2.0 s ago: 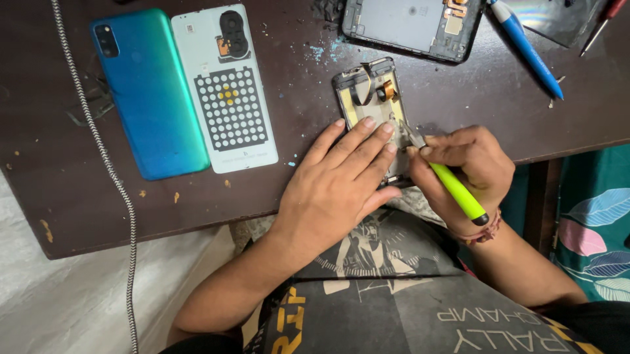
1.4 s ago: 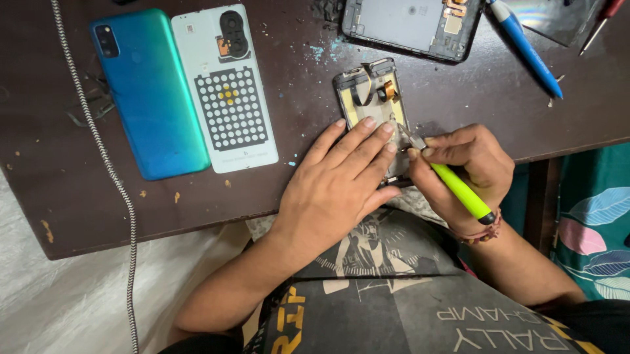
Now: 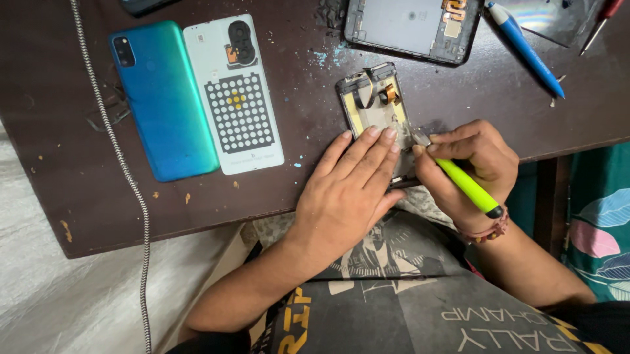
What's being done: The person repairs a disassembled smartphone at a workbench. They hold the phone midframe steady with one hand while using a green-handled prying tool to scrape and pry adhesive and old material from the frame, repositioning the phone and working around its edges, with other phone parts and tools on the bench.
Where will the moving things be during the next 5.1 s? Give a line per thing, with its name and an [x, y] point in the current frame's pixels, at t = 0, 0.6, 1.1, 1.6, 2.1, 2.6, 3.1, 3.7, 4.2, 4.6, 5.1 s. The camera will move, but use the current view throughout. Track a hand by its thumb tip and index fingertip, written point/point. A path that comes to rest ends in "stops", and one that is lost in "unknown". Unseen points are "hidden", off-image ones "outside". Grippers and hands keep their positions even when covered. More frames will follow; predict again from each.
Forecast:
green-handled prying tool: [457, 175] [461, 179] [446, 177] [477, 161] [478, 162] [479, 145] [478, 148] [466, 174] [565, 156] [571, 164] [399, 163]
silver phone midframe with yellow strips: [380, 127] [380, 128] [382, 126] [390, 119] [395, 125] [396, 128] [394, 126] [393, 128] [398, 139] [396, 130] [387, 121]
left hand: [400, 198]/[394, 146] [400, 199]/[395, 145] [408, 200]/[399, 147] [432, 207]/[419, 168] [393, 164]/[381, 77] [401, 162]/[365, 70] [397, 163]/[359, 72] [397, 166]/[358, 78] [398, 176]/[390, 76] [369, 172]/[362, 81] [365, 178]/[347, 95]
right hand: [419, 148]/[438, 153] [418, 155]/[438, 155] [414, 155]/[431, 153] [434, 141]/[455, 136] [435, 146]/[452, 140] [432, 135]/[449, 130] [430, 135]/[448, 132] [433, 156]/[417, 148] [563, 135]/[528, 145] [538, 142]/[527, 127] [369, 168]/[387, 148]

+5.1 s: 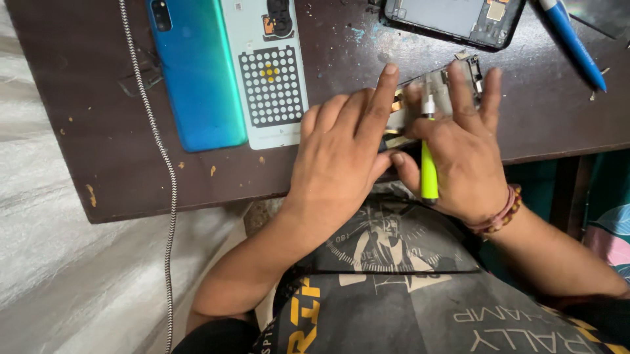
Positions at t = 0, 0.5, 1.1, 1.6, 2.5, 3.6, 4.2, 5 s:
green-handled prying tool: [429, 148] [575, 156] [583, 147] [528, 119] [477, 96] [534, 73] [547, 81] [527, 150]
silver phone midframe with yellow strips: [423, 101] [429, 99] [440, 92] [429, 95] [428, 99] [436, 99] [433, 98] hidden
black phone body with battery and orange flex cable: [453, 14] [453, 14] [453, 14] [453, 14] [453, 14] outside [454, 25] [428, 105]
left hand: [393, 160]/[389, 68] [407, 157]/[400, 79] [400, 150]/[373, 78] [417, 169]/[400, 101] [436, 176]/[419, 94] [424, 186]/[440, 99] [421, 193]/[421, 116] [433, 168]/[420, 96]
right hand: [397, 151]/[417, 131] [616, 162]/[545, 142] [555, 117]/[575, 113] [497, 86]/[500, 81] [442, 108]/[439, 90] [493, 65]/[501, 46] [514, 74]/[518, 67] [484, 134]/[502, 137]

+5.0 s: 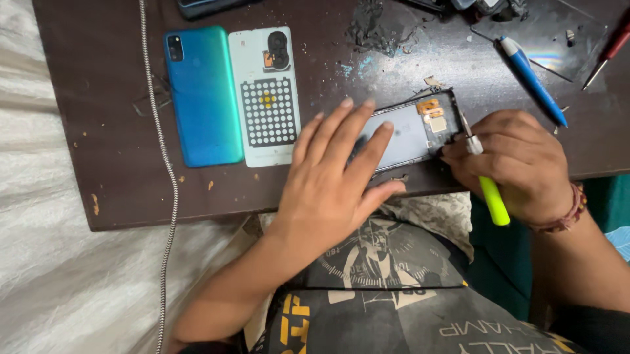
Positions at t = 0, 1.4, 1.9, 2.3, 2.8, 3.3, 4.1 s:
green-handled prying tool: [485, 177] [453, 174] [521, 136] [543, 139] [482, 190] [456, 201] [446, 201]
silver phone midframe with yellow strips: hidden [415, 133] [474, 92] [483, 84] stops
black phone body with battery and orange flex cable: [402, 135] [362, 131] [374, 154] [369, 156] [374, 154] stops
blue and white pen-shaped tool: [534, 83] [534, 83] [533, 61] [548, 54] [540, 79] stops
left hand: [401, 190]/[387, 127] [365, 176]/[335, 118] [377, 192]/[358, 137] [375, 192]/[360, 142] [375, 191]/[361, 144] [393, 187]/[389, 147] [391, 183]/[389, 146]
right hand: [450, 162]/[463, 165] [427, 162]/[432, 149] [491, 124]/[507, 117] [510, 132]/[526, 123] [457, 188]/[450, 169] [416, 182]/[431, 176] [416, 183]/[424, 180]

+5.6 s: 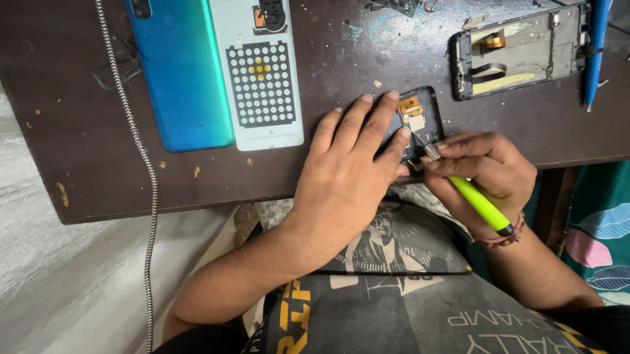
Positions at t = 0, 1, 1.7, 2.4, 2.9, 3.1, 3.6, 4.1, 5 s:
green-handled prying tool: [465, 188] [462, 189] [453, 189] [451, 189] [448, 188] [447, 188] [461, 182] [463, 170] [447, 155]
right hand: [422, 173]/[437, 166] [422, 171]/[438, 167] [417, 162]/[433, 167] [419, 157]/[433, 165] [419, 154]/[429, 162] [418, 154]/[428, 161] [435, 151]/[444, 156] [439, 133]/[449, 121] [435, 119]/[446, 120]

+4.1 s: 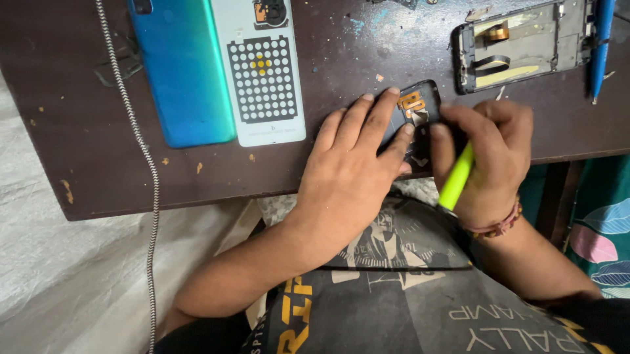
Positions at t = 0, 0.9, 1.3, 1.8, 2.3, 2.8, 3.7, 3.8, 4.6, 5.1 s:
green-handled prying tool: [465, 162] [449, 147] [471, 153] [454, 151] [471, 148] [511, 159] [493, 186] [489, 184] [490, 181] [494, 178]
left hand: [406, 172]/[405, 126] [404, 169]/[405, 128] [406, 172]/[405, 128] [405, 171]/[405, 129] [407, 173]/[406, 131] [409, 171]/[406, 128] [409, 172]/[405, 125] [408, 173]/[406, 125] [410, 170]/[411, 123] [415, 169]/[416, 120]
right hand: [440, 126]/[450, 112] [437, 111]/[447, 112] [444, 116]/[463, 106] [420, 123]/[433, 111] [457, 103]/[462, 109] [488, 121]/[499, 121] [445, 169]/[460, 161] [442, 171]/[455, 162] [445, 164]/[459, 158] [449, 161]/[464, 155]

